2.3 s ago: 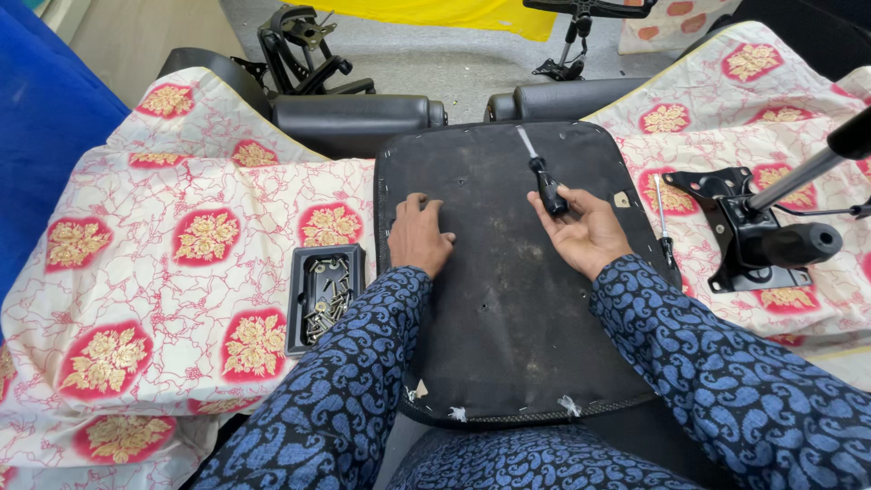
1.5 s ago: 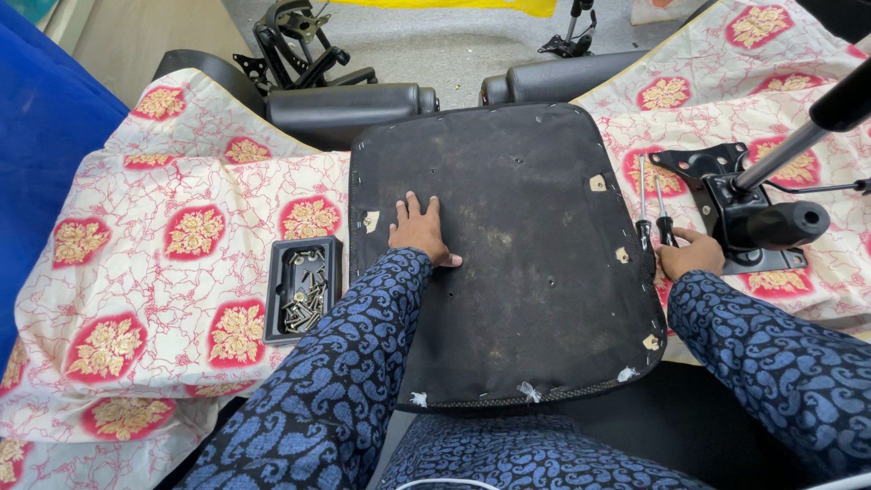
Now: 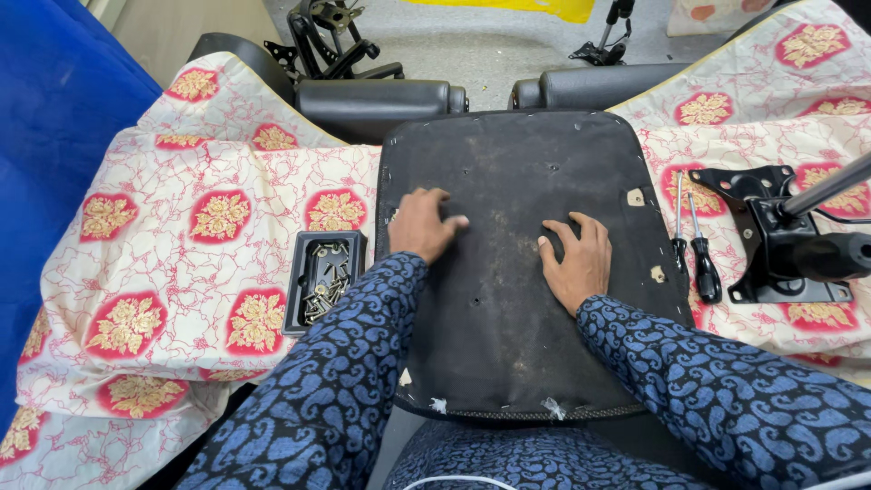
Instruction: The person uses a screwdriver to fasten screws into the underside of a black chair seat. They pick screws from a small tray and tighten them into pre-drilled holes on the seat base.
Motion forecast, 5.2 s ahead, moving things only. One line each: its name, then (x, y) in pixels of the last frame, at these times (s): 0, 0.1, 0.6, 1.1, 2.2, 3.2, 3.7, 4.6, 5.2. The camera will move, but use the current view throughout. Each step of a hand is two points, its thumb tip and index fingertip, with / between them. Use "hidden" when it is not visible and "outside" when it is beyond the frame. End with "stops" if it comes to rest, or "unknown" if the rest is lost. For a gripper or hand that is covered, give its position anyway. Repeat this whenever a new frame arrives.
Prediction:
brass-coloured screw: hidden hidden hidden hidden (303, 277) (336, 225) (548, 229) (697, 341) (695, 347)
left hand: (467, 221)/(447, 196) (417, 206)/(406, 198) (326, 263)/(326, 248) (323, 253)/(320, 245) (316, 279)/(312, 266) (351, 238)/(343, 226) (540, 222)/(541, 229) (537, 307)/(534, 227) unknown
right hand: (543, 241)/(548, 224) (546, 240)/(548, 226) (548, 233)/(547, 224) (550, 235)/(549, 226) (549, 232)/(547, 225) (552, 225)/(550, 217) (545, 238)/(546, 223) (707, 339)/(704, 322) (700, 355)/(705, 341)

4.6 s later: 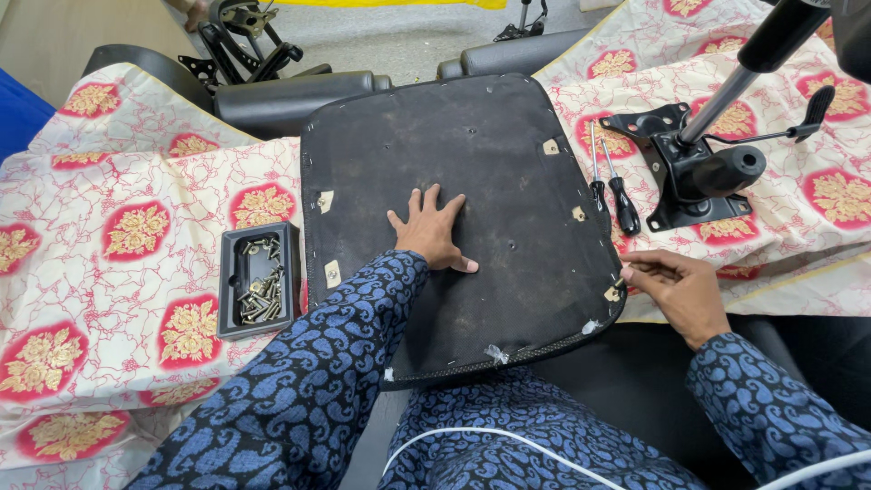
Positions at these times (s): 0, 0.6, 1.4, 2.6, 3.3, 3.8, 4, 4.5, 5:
large black-handled screwdriver: (618, 188) (618, 188) (618, 188) (618, 188) (621, 170) (656, 161) (684, 167) (751, 228) (740, 230)
brass-coloured screw: (621, 279) (616, 283) (618, 281) (627, 279) (617, 247) (570, 223) (575, 223) (619, 260) (623, 265)
right hand: (628, 275)/(625, 260) (621, 289)/(624, 276) (620, 289)/(629, 279) (669, 218)/(671, 204) (622, 198)/(634, 179) (683, 163)/(699, 155) (728, 141)/(762, 132) (792, 186)/(839, 155) (771, 192)/(817, 163)

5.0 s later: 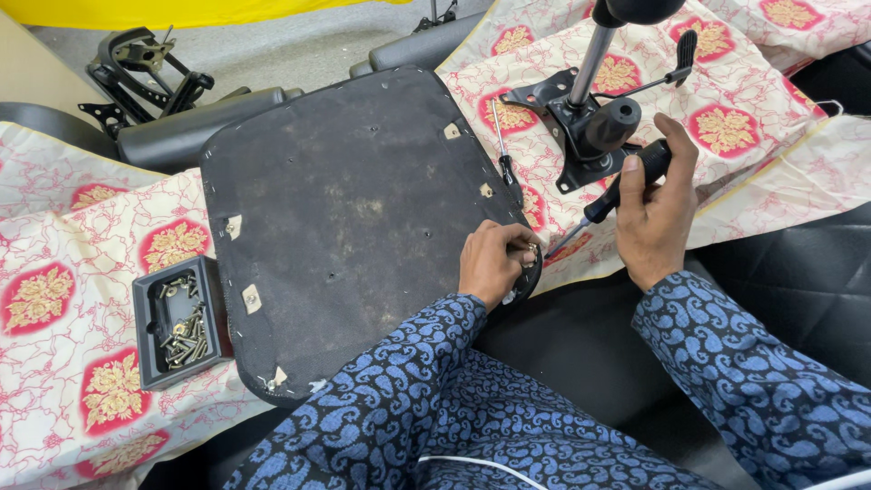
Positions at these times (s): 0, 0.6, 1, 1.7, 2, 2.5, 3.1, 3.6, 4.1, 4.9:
large black-handled screwdriver: (607, 200) (592, 190) (591, 185) (583, 198) (580, 202) (594, 197) (579, 200) (580, 201) (576, 199) (573, 198)
left hand: (532, 255)/(536, 240) (532, 265)/(532, 254) (537, 263)/(534, 253) (538, 263)/(534, 253) (536, 266)/(534, 256) (540, 264)/(537, 252) (542, 265)/(537, 255) (539, 261)/(538, 251) (546, 265)/(538, 251) (548, 269)/(539, 254)
right hand: (631, 160)/(663, 127) (616, 155)/(645, 106) (607, 147)/(639, 91) (589, 168)/(617, 115) (585, 174)/(608, 124) (604, 170)/(633, 119) (588, 185)/(604, 138) (590, 180)/(603, 139) (587, 179)/(599, 137) (592, 184)/(593, 136)

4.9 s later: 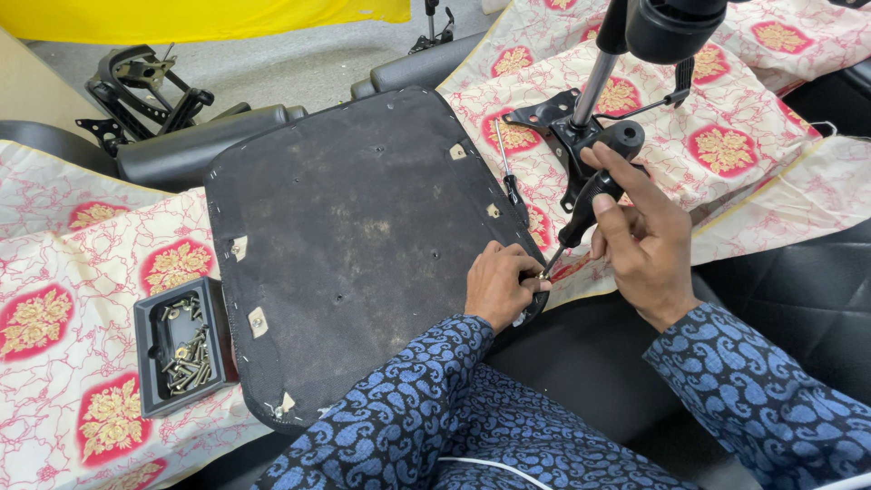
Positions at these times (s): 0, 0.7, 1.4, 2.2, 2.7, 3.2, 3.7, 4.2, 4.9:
right hand: (599, 207)/(599, 160) (584, 199)/(588, 164) (574, 198)/(574, 167) (581, 206)/(578, 167) (576, 197)/(580, 163) (578, 199)/(586, 171) (585, 196)/(594, 162) (588, 201)/(590, 166) (585, 207)/(598, 173)

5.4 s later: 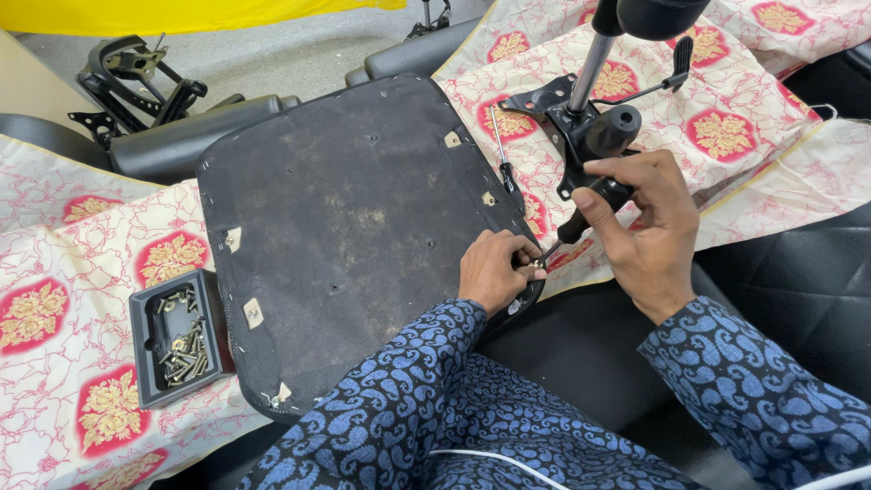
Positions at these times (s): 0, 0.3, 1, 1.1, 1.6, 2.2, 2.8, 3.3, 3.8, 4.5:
right hand: (579, 192)/(593, 162) (586, 191)/(588, 153) (584, 187)/(585, 157) (598, 186)/(591, 149) (593, 189)/(588, 152) (601, 189)/(599, 152) (584, 182)/(590, 152) (584, 181)/(585, 151) (581, 183)/(585, 152) (592, 182)/(588, 150)

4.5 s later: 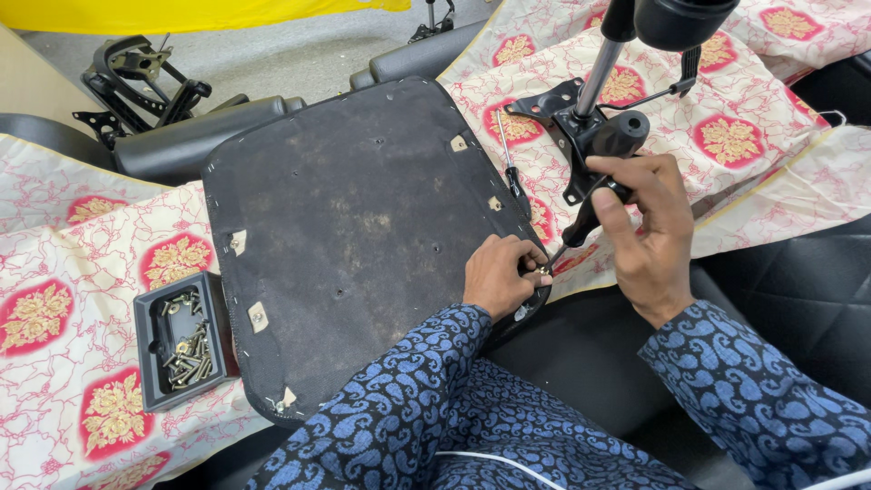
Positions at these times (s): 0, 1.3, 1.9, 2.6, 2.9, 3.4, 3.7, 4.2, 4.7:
right hand: (598, 189)/(595, 157) (590, 189)/(595, 156) (582, 194)/(594, 170) (596, 192)/(594, 149) (574, 195)/(586, 157) (568, 202)/(584, 170) (599, 200)/(593, 160) (587, 203)/(583, 166) (596, 198)/(590, 156)

